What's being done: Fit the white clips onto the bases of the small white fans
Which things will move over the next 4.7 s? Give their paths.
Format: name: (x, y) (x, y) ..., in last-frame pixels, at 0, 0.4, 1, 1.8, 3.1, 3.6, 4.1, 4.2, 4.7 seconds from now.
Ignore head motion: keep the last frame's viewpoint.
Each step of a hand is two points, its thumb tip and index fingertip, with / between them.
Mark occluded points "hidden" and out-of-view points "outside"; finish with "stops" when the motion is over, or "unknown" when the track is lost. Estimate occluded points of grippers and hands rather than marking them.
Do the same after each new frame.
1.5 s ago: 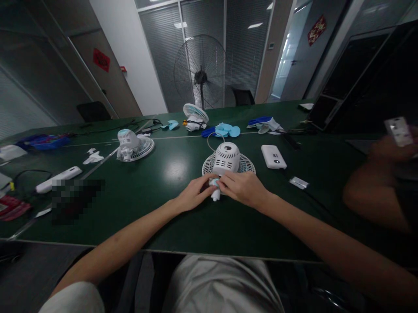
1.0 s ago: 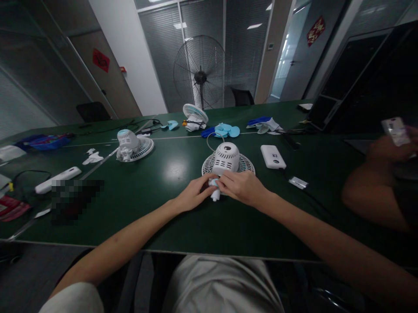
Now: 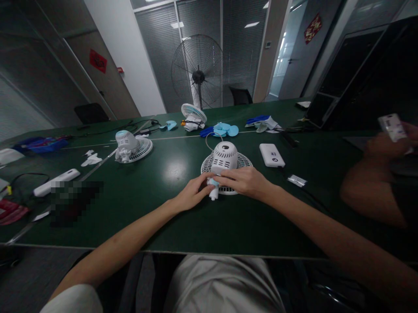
small white fan with dark hole on top: (225, 161) (226, 161) (226, 161) (227, 161) (226, 161) (196, 144) (174, 137) stops
left hand: (214, 187)/(216, 178) (215, 187)/(217, 179) (215, 187)/(217, 178) (215, 187)/(217, 179) (216, 188)/(217, 179) (189, 155)/(187, 151) (166, 144)/(163, 139) (148, 147)/(141, 139) (125, 157)/(122, 150)
right hand: (226, 183)/(217, 179) (224, 187)/(215, 181) (226, 186)/(216, 180) (218, 184)/(218, 180) (217, 183)/(220, 182) (223, 181)/(220, 180) stops

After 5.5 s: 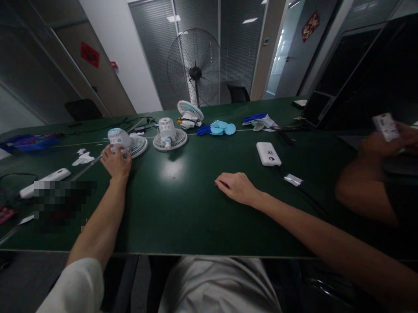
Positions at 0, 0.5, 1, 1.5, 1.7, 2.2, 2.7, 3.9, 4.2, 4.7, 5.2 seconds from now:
small white fan with teal cap: (125, 143) (126, 143) (125, 145) (127, 152) (137, 160) (205, 171) (224, 164) stops
white plastic clip bracket: hidden hidden hidden hidden hidden (161, 199) hidden (209, 204) (209, 203) (212, 200) (207, 194)
small white screw knob: hidden hidden hidden hidden hidden hidden hidden hidden (194, 181) (221, 179) (226, 175)
left hand: (129, 152)/(124, 148) (130, 151)/(125, 148) (122, 154)/(116, 153) (132, 161)/(122, 160) (139, 173)/(132, 172) (194, 194)/(190, 192) (197, 190)/(197, 185) (183, 179)/(191, 177) (194, 187)/(200, 180) (212, 200)/(210, 191) (208, 204)/(206, 195)
right hand: (218, 184)/(217, 185) (217, 184)/(217, 185) (217, 184)/(217, 185) (218, 184)/(216, 185) (218, 185)/(216, 185) (216, 197)/(216, 198) (221, 185)/(223, 188) (214, 201)/(209, 196) (216, 195)/(209, 189) (220, 187)/(217, 177) (224, 182)/(222, 172)

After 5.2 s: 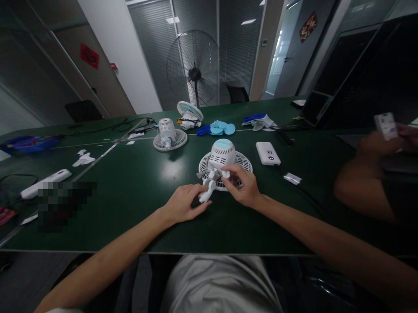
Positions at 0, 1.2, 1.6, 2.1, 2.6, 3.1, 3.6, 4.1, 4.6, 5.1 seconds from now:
white plastic clip bracket: (207, 193) (206, 184) (204, 183) (204, 182) (203, 180) (205, 181) (206, 179) (205, 179) (207, 183) (207, 181)
small white screw knob: (226, 174) (219, 181) (218, 183) (218, 181) (217, 180) (216, 180) stops
left hand: (209, 203)/(207, 194) (208, 193)/(208, 184) (206, 192)/(205, 181) (205, 190)/(205, 170) (208, 184)/(207, 171) (208, 187)/(209, 173) (208, 185)/(209, 173) (207, 183)/(208, 173) (209, 187)/(215, 174) (209, 186)/(214, 175)
right hand: (224, 181)/(223, 171) (221, 185)/(215, 178) (221, 184)/(216, 178) (218, 185)/(214, 182) (220, 181)/(215, 176) (220, 185)/(211, 179) (219, 186)/(211, 184) (217, 185)/(213, 178) (217, 187)/(213, 181) (218, 186)/(216, 179)

